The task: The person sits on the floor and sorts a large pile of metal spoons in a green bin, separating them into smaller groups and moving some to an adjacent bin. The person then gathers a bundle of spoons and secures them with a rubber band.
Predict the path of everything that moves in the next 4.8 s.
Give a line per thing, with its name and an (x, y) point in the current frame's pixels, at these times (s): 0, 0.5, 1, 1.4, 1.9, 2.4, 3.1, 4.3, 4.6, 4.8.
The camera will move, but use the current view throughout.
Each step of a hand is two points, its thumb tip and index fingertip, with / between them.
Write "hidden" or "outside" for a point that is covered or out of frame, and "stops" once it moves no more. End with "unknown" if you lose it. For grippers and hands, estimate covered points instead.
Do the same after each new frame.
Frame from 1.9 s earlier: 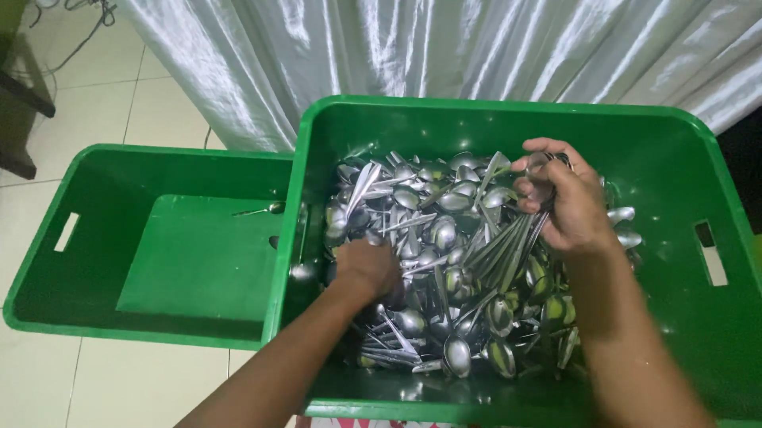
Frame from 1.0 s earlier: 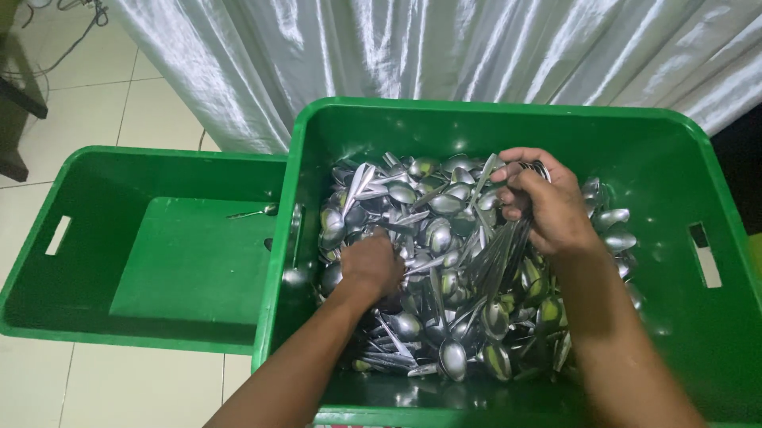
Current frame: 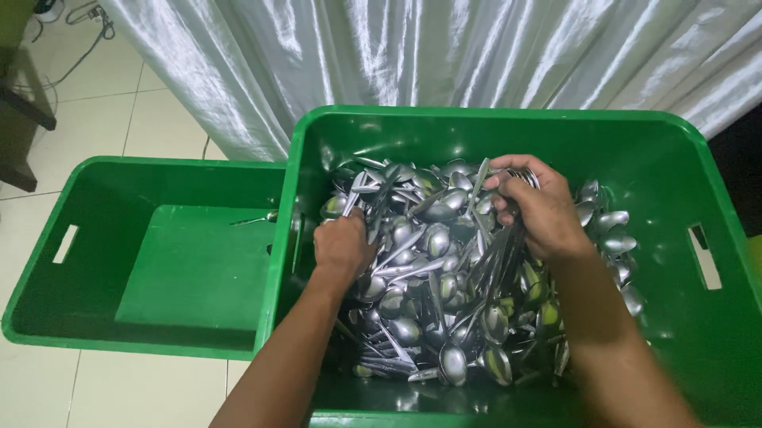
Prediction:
large bundle of metal spoons: (505, 244) (504, 244) (511, 242) (505, 245) (504, 244) (496, 243) (496, 208) (494, 226) (544, 210) (587, 207)
handful of small metal spoons: (363, 216) (354, 219) (177, 264) (105, 235) (237, 284) stops
metal spoon: hidden hidden hidden hidden hidden hidden (386, 201) (469, 194) hidden hidden
left hand: (362, 240)/(354, 224) (378, 229)/(359, 240) (233, 192)/(261, 217) (171, 199)/(176, 212) (249, 232)/(212, 201) (395, 255)/(381, 261) (398, 191)/(401, 197) (465, 199)/(457, 220) (462, 217)/(443, 238) (471, 227)/(434, 232)
right hand: (503, 187)/(494, 160) (499, 189)/(493, 163) (499, 188)/(492, 165) (497, 193)/(489, 171) (494, 194)/(488, 171) (469, 200)/(474, 180) (526, 169)/(542, 147) (469, 201)/(484, 180) (585, 153)/(597, 130) (636, 171)/(659, 144)

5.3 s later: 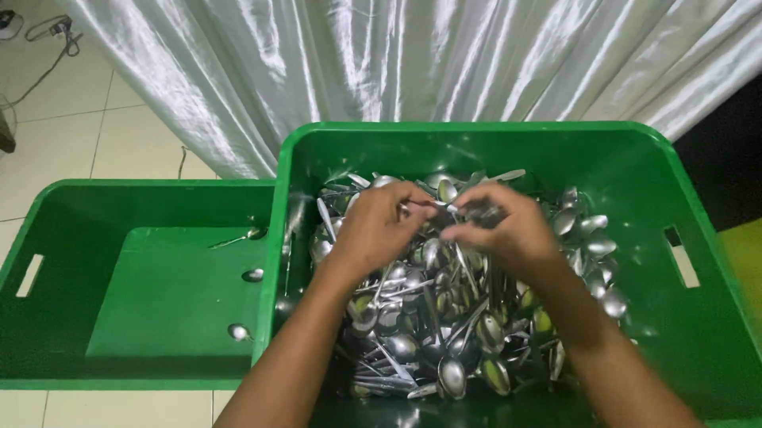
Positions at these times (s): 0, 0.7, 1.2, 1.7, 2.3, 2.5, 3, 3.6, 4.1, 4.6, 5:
large bundle of metal spoons: (480, 244) (502, 249) (502, 248) (486, 254) (489, 263) (493, 261) (488, 253) (488, 259) (484, 254) (490, 253) (491, 241)
metal spoon: hidden hidden (377, 219) (413, 241) (427, 281) (420, 280) hidden hidden hidden hidden hidden
metal spoon: hidden hidden hidden hidden hidden hidden hidden hidden (408, 295) (396, 220) (433, 217)
metal spoon: hidden hidden hidden hidden hidden hidden hidden hidden hidden (388, 230) (432, 241)
left hand: (424, 219)/(428, 209) (443, 261)/(419, 241) (383, 229)/(383, 224) (410, 217)/(415, 230) (409, 229)/(408, 246) (390, 226)/(406, 235) (158, 239)/(158, 242) (420, 299)/(427, 282) (398, 301)/(395, 300) (362, 225)/(353, 226) (395, 246)/(392, 247)
right hand: (444, 246)/(460, 208) (495, 195)/(508, 182) (483, 207)/(493, 193) (450, 236)/(457, 214) (454, 233)/(458, 218) (456, 232)/(460, 216) (457, 223)/(457, 210) (448, 228)/(449, 210) (453, 224)/(452, 207) (460, 218)/(466, 196) (485, 192)/(493, 179)

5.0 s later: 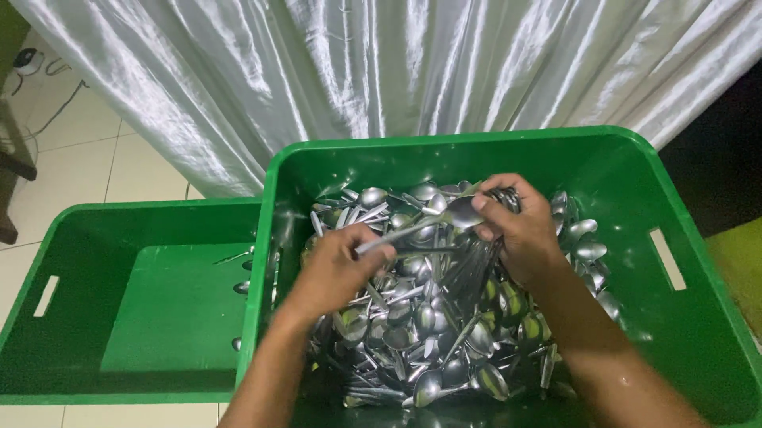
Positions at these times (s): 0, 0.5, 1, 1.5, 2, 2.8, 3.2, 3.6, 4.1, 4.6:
large bundle of metal spoons: (482, 247) (478, 248) (483, 238) (469, 252) (482, 235) (475, 246) (522, 220) (518, 232) (469, 254) (470, 236)
metal spoon: (423, 226) (448, 237) (467, 227) hidden hidden hidden hidden hidden hidden hidden
metal spoon: (423, 250) (418, 242) (412, 235) (406, 226) (425, 235) (455, 249) hidden hidden hidden hidden
metal spoon: hidden hidden hidden hidden hidden hidden (322, 231) (320, 249) (398, 250) (460, 228)
left hand: (385, 257)/(384, 257) (434, 280)/(423, 283) (419, 276)/(413, 276) (392, 243)/(393, 242) (435, 275)/(434, 274) (443, 277)/(416, 281) (350, 258)/(337, 262) (377, 296)/(358, 302) (383, 299)/(393, 308) (374, 252)/(394, 267)
right hand: (473, 199)/(482, 186) (492, 186)/(495, 178) (512, 183)/(512, 166) (478, 183)/(482, 182) (507, 182)/(501, 168) (478, 197)/(486, 190) (554, 182)/(566, 140) (549, 174)/(556, 152) (441, 212)/(449, 200) (499, 192)/(500, 159)

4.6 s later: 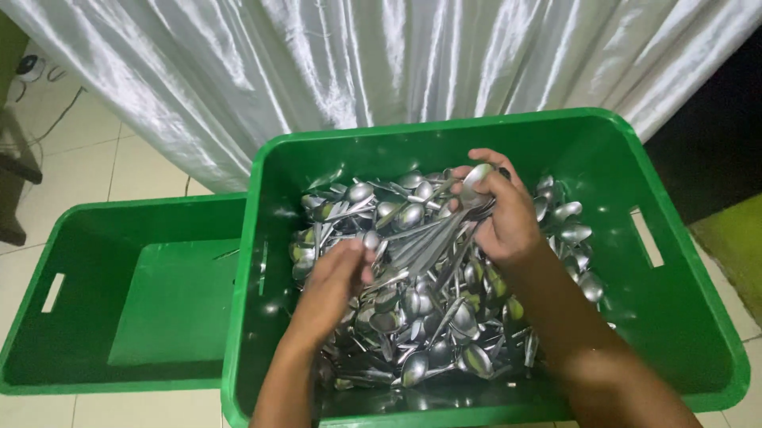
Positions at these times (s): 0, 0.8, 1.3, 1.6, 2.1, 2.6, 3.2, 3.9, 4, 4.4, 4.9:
large bundle of metal spoons: (450, 228) (361, 351) (363, 337) (335, 285) (339, 307) (332, 317) (334, 314) (350, 308) (353, 306) (343, 307) (357, 313)
left hand: (356, 246)/(377, 260) (376, 370)/(403, 349) (369, 353)/(412, 337) (342, 290)/(354, 295) (353, 310)/(357, 297) (348, 314)/(349, 309) (345, 314)/(341, 310) (345, 316)/(352, 315) (344, 314)/(352, 314) (341, 311)/(346, 318) (353, 319)/(352, 317)
right hand: (475, 185)/(476, 154) (458, 403)/(445, 381) (383, 372)/(375, 364) (351, 318)/(367, 269) (375, 326)/(369, 313) (366, 345)/(365, 317) (362, 347)/(357, 328) (369, 342)/(364, 334) (374, 337)/(371, 330) (363, 349)/(356, 348) (373, 343)/(364, 337)

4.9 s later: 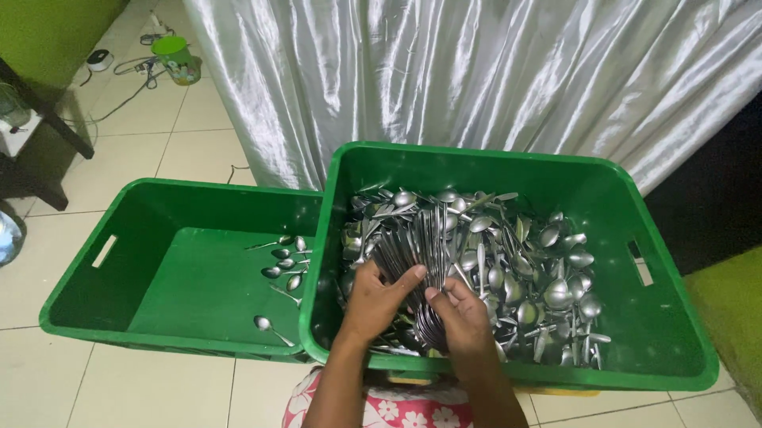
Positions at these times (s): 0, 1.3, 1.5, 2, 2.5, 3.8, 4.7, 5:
large bundle of metal spoons: (420, 271) (410, 278) (411, 277) (400, 276) (397, 278) (439, 284) (423, 284) (429, 282)
left hand: (419, 274)/(414, 275) (411, 270)/(408, 252) (412, 268)/(409, 252) (395, 270)/(403, 261) (399, 259)/(401, 256) (420, 277)/(416, 270) (398, 266)/(395, 246) (395, 262)/(398, 244)
right hand: (432, 295)/(423, 292) (428, 297)/(418, 301) (427, 296)/(414, 295) (408, 315)/(406, 298) (409, 309)/(399, 306) (430, 307)/(419, 293) (413, 316)/(410, 305) (425, 307)/(411, 301)

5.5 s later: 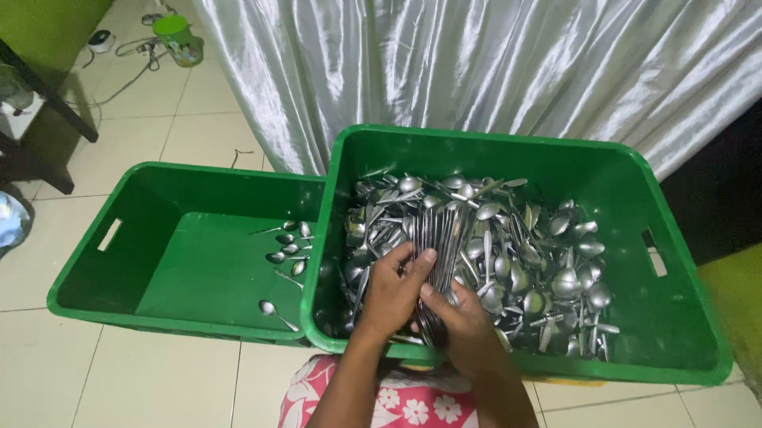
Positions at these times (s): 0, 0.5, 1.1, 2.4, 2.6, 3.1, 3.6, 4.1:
large bundle of metal spoons: (436, 271) (436, 270) (407, 281) (475, 310) (486, 307) (477, 289) stops
left hand: (431, 260)/(428, 271) (430, 260)/(425, 265) (419, 258)/(424, 274) (497, 273)/(498, 304) (501, 298)/(498, 338) (484, 279)/(489, 310) (487, 282)/(489, 304) (486, 281)/(489, 319)
right hand: (432, 292)/(421, 292) (428, 290)/(433, 290) (404, 357)/(401, 333) (451, 377)/(451, 365) (456, 368)/(480, 310) (606, 426)/(583, 416) outside outside

